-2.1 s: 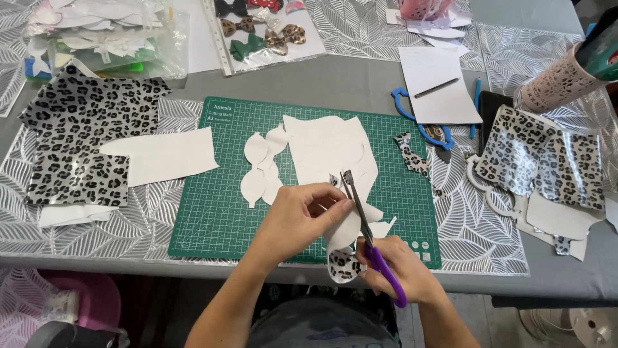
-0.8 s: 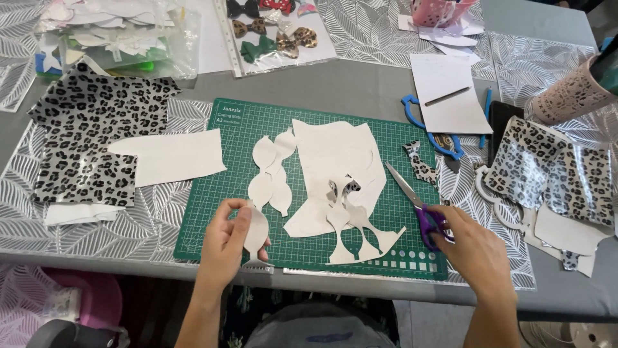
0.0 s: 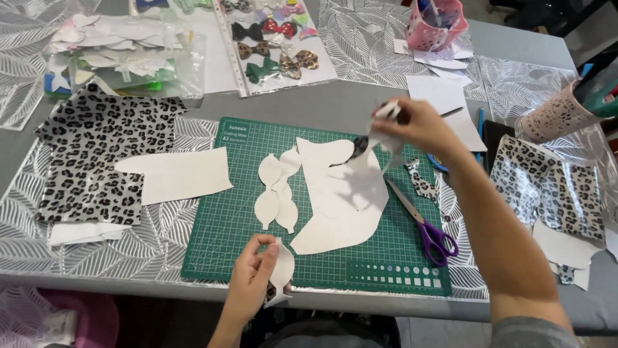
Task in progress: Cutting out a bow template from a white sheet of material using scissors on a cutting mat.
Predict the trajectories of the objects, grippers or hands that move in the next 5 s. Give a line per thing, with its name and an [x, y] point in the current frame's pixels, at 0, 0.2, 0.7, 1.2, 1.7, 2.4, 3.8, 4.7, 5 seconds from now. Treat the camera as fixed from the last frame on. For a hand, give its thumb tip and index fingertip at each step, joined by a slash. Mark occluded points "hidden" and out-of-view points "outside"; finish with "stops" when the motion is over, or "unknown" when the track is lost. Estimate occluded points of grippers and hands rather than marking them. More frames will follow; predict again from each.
scrap with bow-shaped holes: [379, 143] [382, 108] stops
white-backed leopard bow cutout: [280, 269] [272, 237] [253, 182] [284, 154] [283, 168] [210, 134] [243, 147] [279, 173] [275, 174]
white-backed leopard bow cutout: [267, 189] [267, 189] [265, 173] [287, 159] [283, 168] [209, 134] [243, 147] hidden hidden
white-backed leopard bow cutout: [287, 189] [287, 189] [287, 189] [287, 189] [287, 189] [278, 195] [282, 189] [282, 173] hidden
left hand: [275, 248]/[280, 250] [268, 214]/[273, 214] [249, 164]/[259, 158] [280, 132]/[301, 131] [291, 145]/[307, 173] [216, 127]/[242, 144] [253, 129]/[268, 159] [303, 171]/[305, 187] [298, 156]/[293, 183]
right hand: [376, 128]/[375, 119] [371, 102]/[389, 64] [262, 174]/[268, 156] [300, 158]/[294, 146] [289, 149]/[290, 138] [276, 182]/[277, 167] [286, 171]/[291, 158] [279, 153]/[278, 120] [285, 149]/[271, 135]

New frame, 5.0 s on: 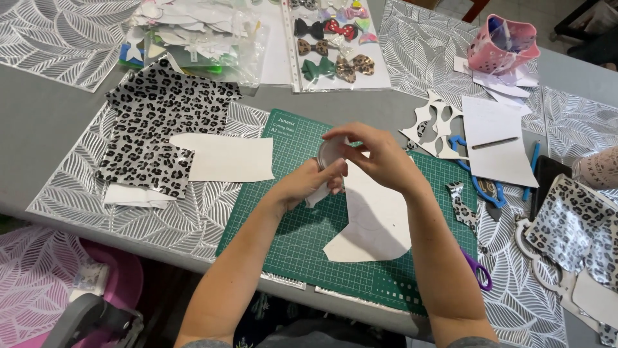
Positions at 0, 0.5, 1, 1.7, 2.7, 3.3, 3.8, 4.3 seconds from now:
purple-handled scissors: [470, 263] [470, 263] [470, 263] [470, 263] [470, 263] [523, 236] [524, 246] [565, 263]
large white-backed sheet: [375, 213] [375, 213] [375, 213] [375, 213] [375, 213] [375, 213] [379, 212] [384, 195]
white-backed leopard bow cutout: [327, 172] [329, 173] [344, 160] [353, 102] [356, 101] [361, 104] stops
left hand: [348, 158]/[338, 184] [352, 171]/[344, 187] [339, 165]/[343, 173] [336, 93]/[334, 87] [346, 124]/[332, 100] [358, 183]/[344, 150] [374, 190]/[363, 177] [384, 217]/[375, 199]
right hand: [337, 149]/[326, 133] [337, 164]/[330, 143] [345, 172]/[336, 151] [367, 109]/[369, 92] [367, 130]/[372, 107] [470, 282]/[472, 260] [464, 287]/[469, 252] [466, 291]/[466, 282]

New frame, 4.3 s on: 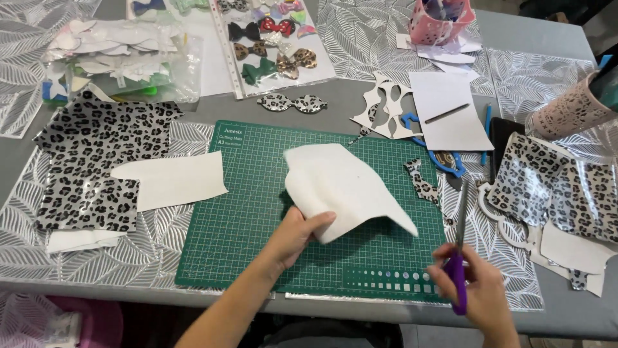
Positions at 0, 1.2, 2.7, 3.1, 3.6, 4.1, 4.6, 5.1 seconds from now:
purple-handled scissors: [459, 249] [373, 278] [368, 280] [368, 281] [368, 280] [369, 280] [372, 279] [369, 286]
large white-backed sheet: [342, 189] [340, 211] [338, 205] [339, 205] [338, 205] [338, 205] [339, 209] [337, 222]
left hand: [335, 215]/[330, 197] [351, 243]/[342, 234] [355, 250]/[325, 254] [355, 251]/[330, 253] [355, 251]/[330, 256] [357, 250]/[334, 253] [354, 244]/[341, 230] [349, 254]/[340, 236]
right hand: [431, 272]/[433, 262] [371, 314]/[374, 307] [363, 317]/[365, 297] [365, 320]/[365, 300] [360, 314]/[369, 304] [360, 313]/[370, 305] [362, 311]/[365, 309] [359, 319]/[354, 315]

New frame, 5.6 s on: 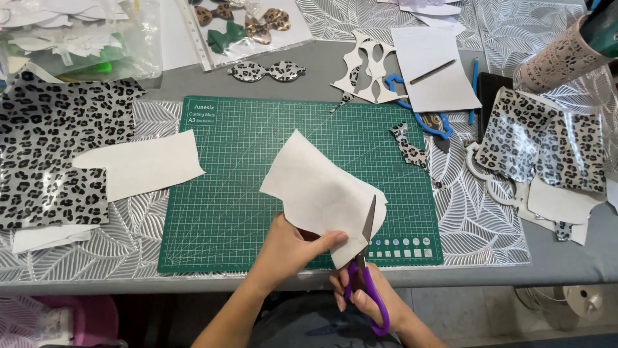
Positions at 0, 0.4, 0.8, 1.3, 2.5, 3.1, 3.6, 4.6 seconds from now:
left hand: [344, 236]/[335, 221] [345, 239]/[338, 224] [343, 240]/[334, 211] [341, 240]/[332, 218] [341, 237]/[332, 225] [342, 235]/[334, 220] [343, 226]/[331, 212] [332, 212]/[322, 192]
right hand: [351, 291]/[344, 288] [350, 289]/[342, 285] [353, 289]/[344, 285] [352, 291]/[349, 292] [352, 295]/[358, 298] [361, 297]/[360, 292] [362, 293]/[365, 294] [371, 301]/[361, 298]

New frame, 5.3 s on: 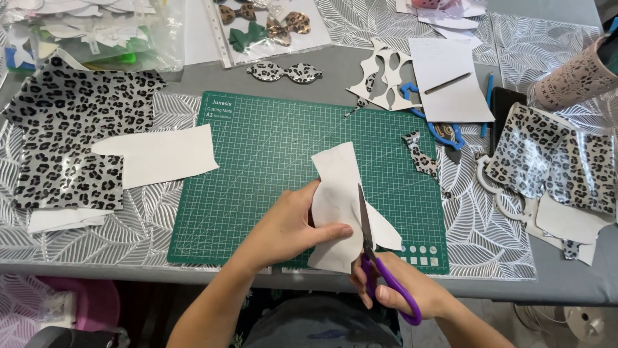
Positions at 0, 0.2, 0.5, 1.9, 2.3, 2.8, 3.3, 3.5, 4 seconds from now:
purple-handled scissors: [369, 251] [368, 251] [371, 256] [375, 257] [374, 257] [364, 261] [347, 275] [349, 275] [354, 274]
large white-backed sheet: [344, 206] [343, 206] [344, 213] [359, 213] [339, 221] [337, 221] [335, 234] [339, 231] [342, 232]
left hand: [349, 231]/[341, 206] [349, 231]/[341, 207] [349, 237]/[344, 209] [349, 240]/[355, 164] [348, 241]/[353, 163] [332, 229]/[329, 211] [322, 244]/[320, 248] [325, 248]/[321, 258] [333, 253]/[329, 263]
right hand: [375, 290]/[368, 290] [374, 288]/[368, 289] [376, 297]/[376, 294] [380, 300]/[385, 288] [375, 300]/[387, 289] [359, 297]/[370, 296] [329, 306]/[334, 316] [331, 307]/[336, 313] [343, 307]/[348, 317]

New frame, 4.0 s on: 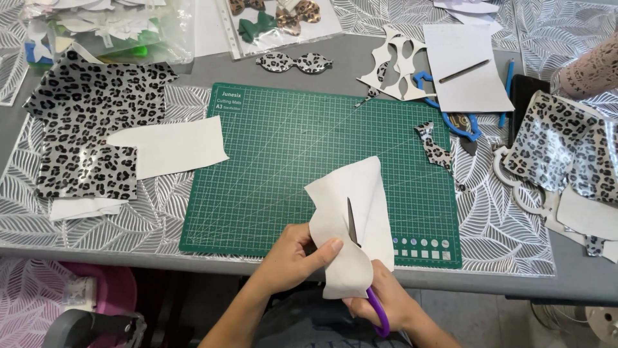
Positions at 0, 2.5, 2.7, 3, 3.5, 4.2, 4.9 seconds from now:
purple-handled scissors: [361, 267] hidden hidden hidden [377, 249] [380, 268] [378, 251]
large white-backed sheet: [350, 224] [368, 223] [370, 224] [368, 224] [371, 232] [357, 217] [369, 226]
left hand: [340, 245]/[336, 255] [364, 211]/[366, 231] [368, 211]/[368, 232] [366, 211]/[369, 231] [371, 220]/[363, 243] [350, 197]/[330, 221] [364, 211]/[342, 241]

